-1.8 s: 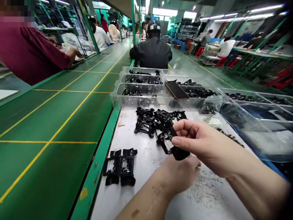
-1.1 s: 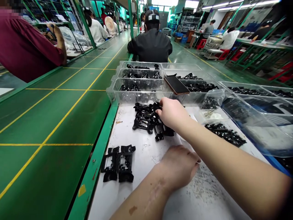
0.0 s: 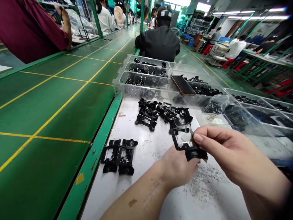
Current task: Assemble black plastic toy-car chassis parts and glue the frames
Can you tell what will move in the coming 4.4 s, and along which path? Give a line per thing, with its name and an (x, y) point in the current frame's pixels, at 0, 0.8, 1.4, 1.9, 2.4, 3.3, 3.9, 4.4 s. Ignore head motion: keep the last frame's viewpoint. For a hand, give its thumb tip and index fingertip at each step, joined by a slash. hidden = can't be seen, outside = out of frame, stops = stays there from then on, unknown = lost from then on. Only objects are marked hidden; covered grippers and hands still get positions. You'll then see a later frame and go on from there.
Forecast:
black plastic chassis frame: (188, 140) (202, 161) (203, 159) (209, 162) (204, 169) (198, 140) (203, 147) (203, 151)
left hand: (200, 166)/(205, 166) (200, 145)/(201, 141) (206, 152)/(199, 143) (217, 171)/(201, 154) (206, 185)/(207, 156) (197, 141)/(195, 137) (203, 150)/(198, 135) (199, 147)/(190, 133)
right hand: (191, 137)/(193, 147) (223, 171)/(215, 167) (232, 170)/(229, 161) (214, 162)/(204, 168) (209, 170)/(206, 177) (203, 147)/(201, 147) (205, 154)/(205, 155) (251, 160)/(249, 157)

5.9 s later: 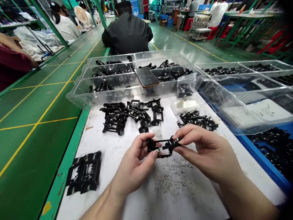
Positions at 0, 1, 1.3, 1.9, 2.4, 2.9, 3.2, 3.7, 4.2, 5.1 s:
black plastic chassis frame: (160, 147) (163, 147) (163, 148) (162, 147) (160, 145) (160, 145) (162, 146) (160, 146) (160, 146) (171, 151)
small black plastic chassis insert: (171, 144) (180, 143) (168, 147) (168, 147) (161, 145) (161, 145) (163, 145) (161, 145) (160, 144) hidden
left hand: (156, 150)/(154, 136) (156, 151)/(156, 135) (159, 155)/(159, 135) (159, 155)/(158, 139) (153, 148)/(152, 139) (156, 150)/(155, 139) (155, 150)/(155, 142) (154, 148)/(154, 141) (155, 147)/(153, 141) (166, 170)/(164, 143)
right hand: (176, 147)/(182, 147) (178, 148)/(180, 143) (167, 151)/(168, 148) (168, 149)/(165, 147) (167, 149)/(167, 133) (167, 148)/(164, 145) (164, 150)/(165, 143) (164, 146)/(166, 140) (164, 146)/(167, 139) (173, 151)/(172, 149)

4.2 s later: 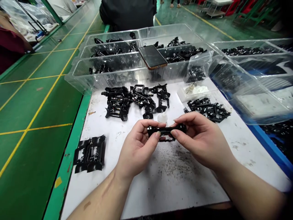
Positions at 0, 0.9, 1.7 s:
black plastic chassis frame: (166, 131) (180, 136) (170, 138)
left hand: (161, 132)/(159, 126) (174, 155)/(171, 128) (172, 153)/(174, 123)
right hand: (171, 132)/(175, 125) (183, 136)/(180, 134) (166, 136)/(169, 134)

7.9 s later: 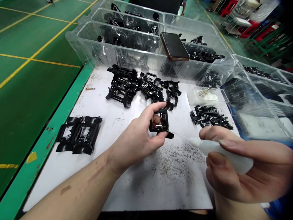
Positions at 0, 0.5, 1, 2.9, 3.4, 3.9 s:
black plastic chassis frame: (161, 123) (161, 124) (160, 124) (164, 129) (161, 125) (161, 124)
left hand: (164, 133)/(165, 105) (164, 134)/(166, 106) (165, 135)/(167, 108) (166, 140)/(174, 116) (165, 135)/(169, 110) (166, 134)/(169, 110)

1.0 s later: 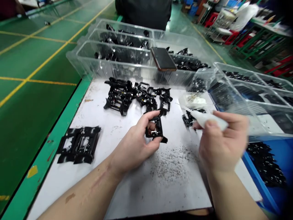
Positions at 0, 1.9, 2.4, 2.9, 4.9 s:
black plastic chassis frame: (156, 128) (160, 132) (156, 129) (156, 129) (169, 150)
left hand: (159, 138)/(159, 114) (161, 143)/(166, 121) (160, 139)/(161, 116) (160, 138)/(161, 116) (161, 166)/(177, 144)

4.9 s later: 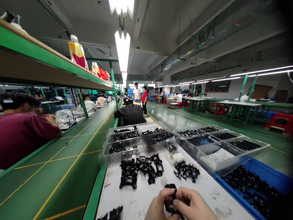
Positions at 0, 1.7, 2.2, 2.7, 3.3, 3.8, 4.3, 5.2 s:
black plastic chassis frame: (172, 200) outside stops
black plastic chassis frame: hidden (126, 178) (157, 183) (178, 200) (174, 197) (175, 192) (173, 195) (169, 194)
right hand: (172, 202)/(179, 207) (126, 186)/(128, 180) (159, 176)/(151, 179) (175, 191)/(171, 199) (176, 196)/(176, 192) (176, 197)/(176, 202) (183, 188)/(183, 187) (173, 197)/(173, 199)

